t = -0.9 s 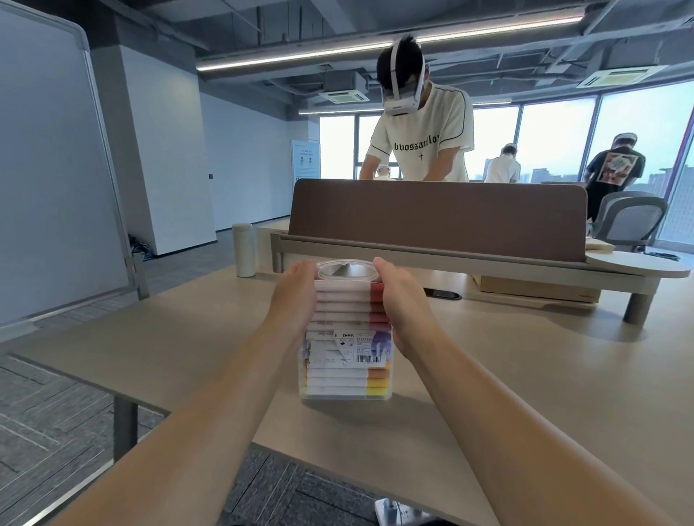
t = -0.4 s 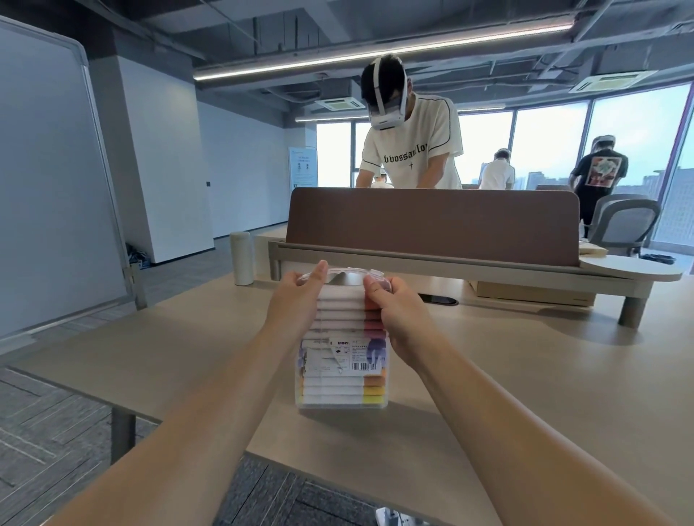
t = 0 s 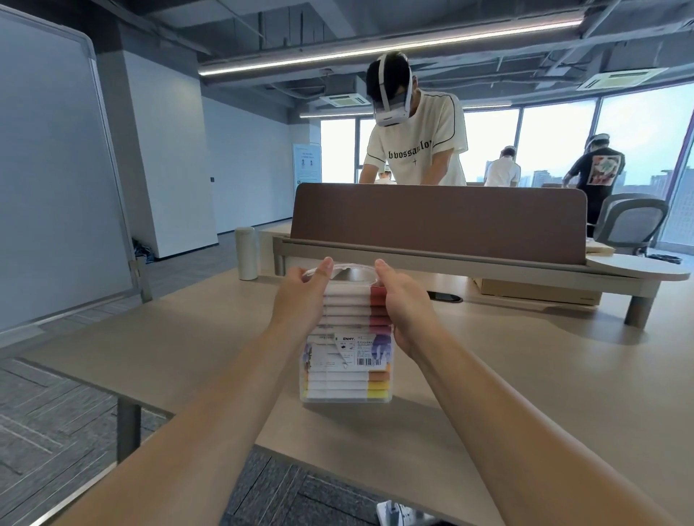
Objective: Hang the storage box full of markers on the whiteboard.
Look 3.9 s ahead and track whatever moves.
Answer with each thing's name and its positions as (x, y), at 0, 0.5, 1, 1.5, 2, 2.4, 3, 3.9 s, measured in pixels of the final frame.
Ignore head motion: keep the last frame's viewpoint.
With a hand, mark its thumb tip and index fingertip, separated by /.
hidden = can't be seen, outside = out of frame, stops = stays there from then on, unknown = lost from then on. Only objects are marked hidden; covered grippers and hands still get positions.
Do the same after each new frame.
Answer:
clear plastic box of markers: (347, 337) (334, 348) (139, 324) outside outside outside outside outside
left hand: (327, 254)/(317, 271) (316, 256)/(297, 273) (63, 256)/(97, 301) outside outside outside outside outside
right hand: (379, 258)/(369, 281) (347, 275)/(358, 287) (191, 235)/(207, 261) outside outside outside outside outside

